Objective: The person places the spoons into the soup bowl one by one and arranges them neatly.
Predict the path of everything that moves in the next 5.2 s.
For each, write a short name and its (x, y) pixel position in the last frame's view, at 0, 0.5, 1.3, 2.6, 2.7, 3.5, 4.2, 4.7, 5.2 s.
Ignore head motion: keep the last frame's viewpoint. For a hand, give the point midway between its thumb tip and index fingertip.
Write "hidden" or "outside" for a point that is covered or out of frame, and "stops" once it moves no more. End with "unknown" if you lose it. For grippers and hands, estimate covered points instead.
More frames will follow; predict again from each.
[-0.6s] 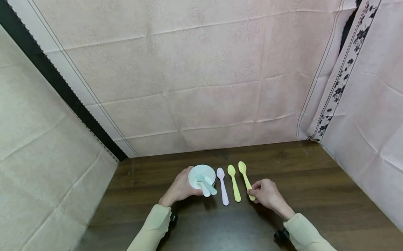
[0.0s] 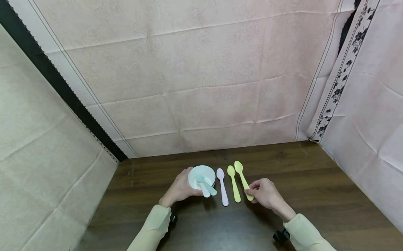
yellow plastic spoon: (244, 181) (240, 181) (234, 179) (225, 180) (224, 180) (220, 182) (217, 182) (214, 182) (213, 183)
right hand: (245, 193) (242, 193) (236, 191) (228, 192) (228, 192) (225, 191) (221, 190) (218, 190) (217, 190)

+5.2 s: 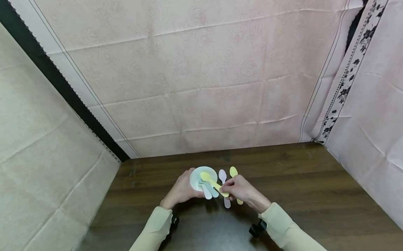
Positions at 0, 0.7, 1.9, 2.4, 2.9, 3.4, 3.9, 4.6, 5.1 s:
right hand: (218, 192) (216, 191) (214, 189) (216, 189) (224, 188) (233, 190) (236, 191) (238, 194) (237, 196)

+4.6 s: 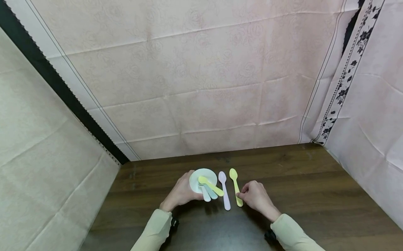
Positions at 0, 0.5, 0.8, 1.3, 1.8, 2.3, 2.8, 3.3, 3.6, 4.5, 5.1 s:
yellow plastic spoon: (236, 187) (236, 187) (236, 187) (236, 187) (232, 186) (231, 185) stops

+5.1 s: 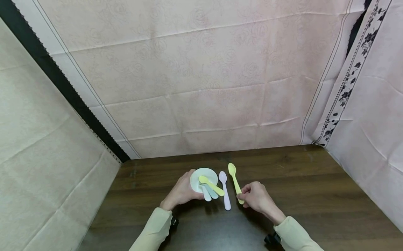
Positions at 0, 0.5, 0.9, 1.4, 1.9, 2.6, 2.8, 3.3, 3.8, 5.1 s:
yellow plastic spoon: (236, 183) (235, 182) (233, 180) (230, 179) (228, 179) (223, 181) (222, 180) (220, 181) (218, 182) (214, 183)
right hand: (237, 197) (236, 196) (235, 193) (232, 192) (231, 192) (228, 191) (227, 190) (225, 189) (223, 189) (220, 188)

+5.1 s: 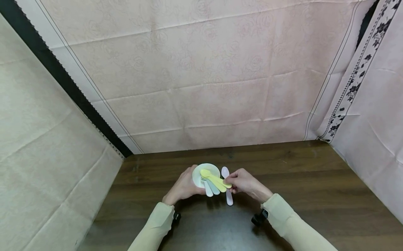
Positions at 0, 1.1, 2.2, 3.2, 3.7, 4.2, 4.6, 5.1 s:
right hand: (222, 184) (227, 180) (231, 192) (231, 201) stops

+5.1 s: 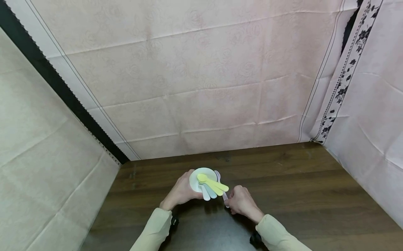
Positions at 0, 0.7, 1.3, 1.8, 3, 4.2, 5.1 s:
lilac plastic spoon: (224, 193) (225, 192) (227, 187) (230, 181) (228, 176) (219, 178) (215, 180)
right hand: (228, 204) (228, 203) (232, 198) (237, 191) (238, 184) (230, 182) (226, 182)

